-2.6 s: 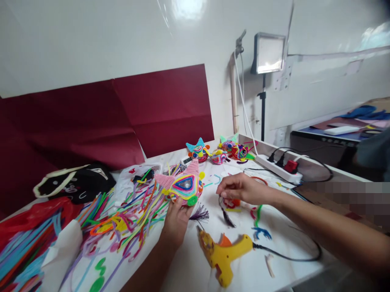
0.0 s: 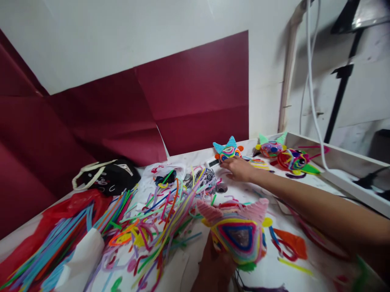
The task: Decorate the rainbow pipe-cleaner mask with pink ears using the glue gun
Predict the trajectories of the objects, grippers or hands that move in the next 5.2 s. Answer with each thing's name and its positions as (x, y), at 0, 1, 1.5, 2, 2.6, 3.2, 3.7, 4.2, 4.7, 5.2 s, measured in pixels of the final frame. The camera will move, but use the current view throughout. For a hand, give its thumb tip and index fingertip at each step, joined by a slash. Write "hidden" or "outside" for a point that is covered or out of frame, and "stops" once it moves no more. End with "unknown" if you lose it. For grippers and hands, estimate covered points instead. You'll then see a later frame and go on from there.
rainbow pipe-cleaner mask with pink ears: (238, 235) (240, 238) (243, 241) (222, 217) (223, 210) (219, 196) (233, 203) (249, 207) (265, 218) (279, 226)
clear bag of dark tassels: (204, 182) (195, 193) (197, 199) (190, 216) stops
left hand: (227, 252)/(225, 223) (231, 259)/(227, 228) (235, 261)/(226, 221) (198, 214)/(206, 208) (207, 218)/(208, 200) (208, 212)/(205, 191) (227, 221)/(218, 198) (220, 250)/(216, 237) outside outside
right hand: (227, 177)/(219, 171) (215, 209)/(203, 198) (226, 208)/(210, 199) unknown

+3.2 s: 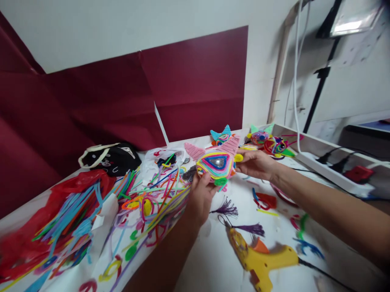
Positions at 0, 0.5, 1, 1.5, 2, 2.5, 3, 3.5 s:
rainbow pipe-cleaner mask with pink ears: (216, 163) (227, 163) (238, 163) (248, 169) (256, 172) (242, 182) (233, 182) (224, 181)
left hand: (209, 171)/(206, 161) (223, 173)/(215, 164) (217, 197)/(213, 192) (227, 242)/(224, 247) (249, 267)/(238, 255) (255, 215)/(225, 176) (245, 205)/(223, 172) (233, 199)/(214, 173)
right hand: (239, 163)/(226, 156) (238, 183)/(226, 162) (250, 182)/(239, 160) (263, 187)/(248, 159) (274, 192)/(257, 165) (262, 204)/(243, 173) (255, 205)/(237, 173) (278, 272)/(250, 247)

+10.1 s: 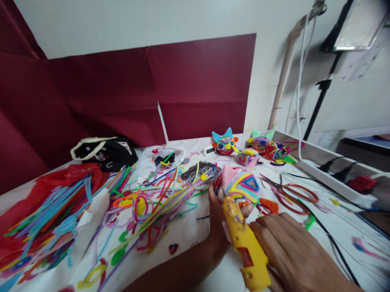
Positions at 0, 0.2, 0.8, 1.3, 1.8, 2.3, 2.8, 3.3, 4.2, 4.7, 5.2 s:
rainbow pipe-cleaner mask with pink ears: hidden (231, 179) (219, 165) (225, 166) (233, 172) (244, 183) (249, 191) (244, 186) (235, 169) (238, 169) (233, 155)
yellow glue gun: (248, 247) (278, 249) (258, 284) (249, 269) stops
right hand: (262, 249)/(251, 237) (287, 261)/(272, 236) outside/(251, 272) (289, 215)/(281, 220) (316, 205)/(307, 208) outside/(278, 276) (270, 274)/(256, 260) unknown

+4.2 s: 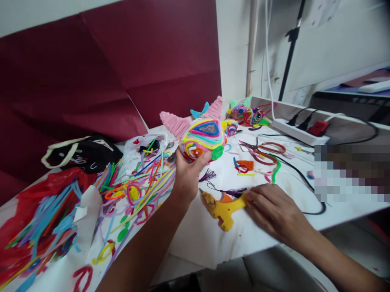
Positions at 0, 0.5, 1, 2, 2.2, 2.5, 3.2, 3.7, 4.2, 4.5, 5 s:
rainbow pipe-cleaner mask with pink ears: (202, 138) (204, 138) (193, 124) (176, 118) (176, 122) (185, 133) (202, 146) stops
small yellow pipe-cleaner coil: hidden hidden hidden hidden hidden (219, 131) (170, 146) hidden hidden hidden hidden
left hand: (211, 151)/(192, 136) (212, 151)/(194, 138) (199, 137)/(183, 128) (179, 131)/(169, 121) (180, 135)/(168, 125) (193, 143)/(175, 133) (217, 155)/(188, 138) (216, 157)/(191, 138) (216, 156)/(193, 140) (215, 156)/(191, 141) (215, 157)/(188, 139)
right hand: (251, 205)/(245, 199) (256, 199)/(250, 196) (254, 202)/(251, 200) (182, 156)/(181, 151) unknown

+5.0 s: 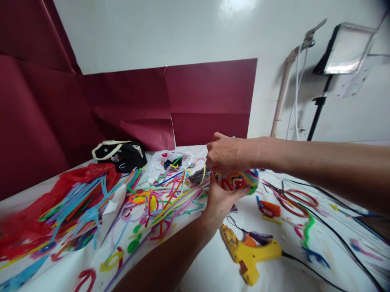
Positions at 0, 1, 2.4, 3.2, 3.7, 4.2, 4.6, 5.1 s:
rainbow pipe-cleaner mask with pink ears: (236, 176) (236, 177) (236, 173) (245, 170) (254, 175) (256, 176) (253, 177) (251, 179)
small yellow pipe-cleaner coil: hidden hidden (215, 171) (220, 169) (228, 171) (227, 171) (226, 173) (226, 175)
left hand: (251, 188)/(226, 165) (250, 188)/(226, 165) (249, 187)/(225, 168) (254, 184)/(234, 170) (266, 191)/(240, 168) (226, 172)/(222, 169) (228, 174)/(226, 175) (227, 176)/(226, 180)
right hand: (218, 168)/(219, 171) (219, 169)/(221, 171) (242, 147)/(235, 128) (259, 184)/(247, 177) (266, 186)/(255, 178) (266, 186)/(258, 178) (264, 188)/(254, 175) (262, 190)/(254, 175)

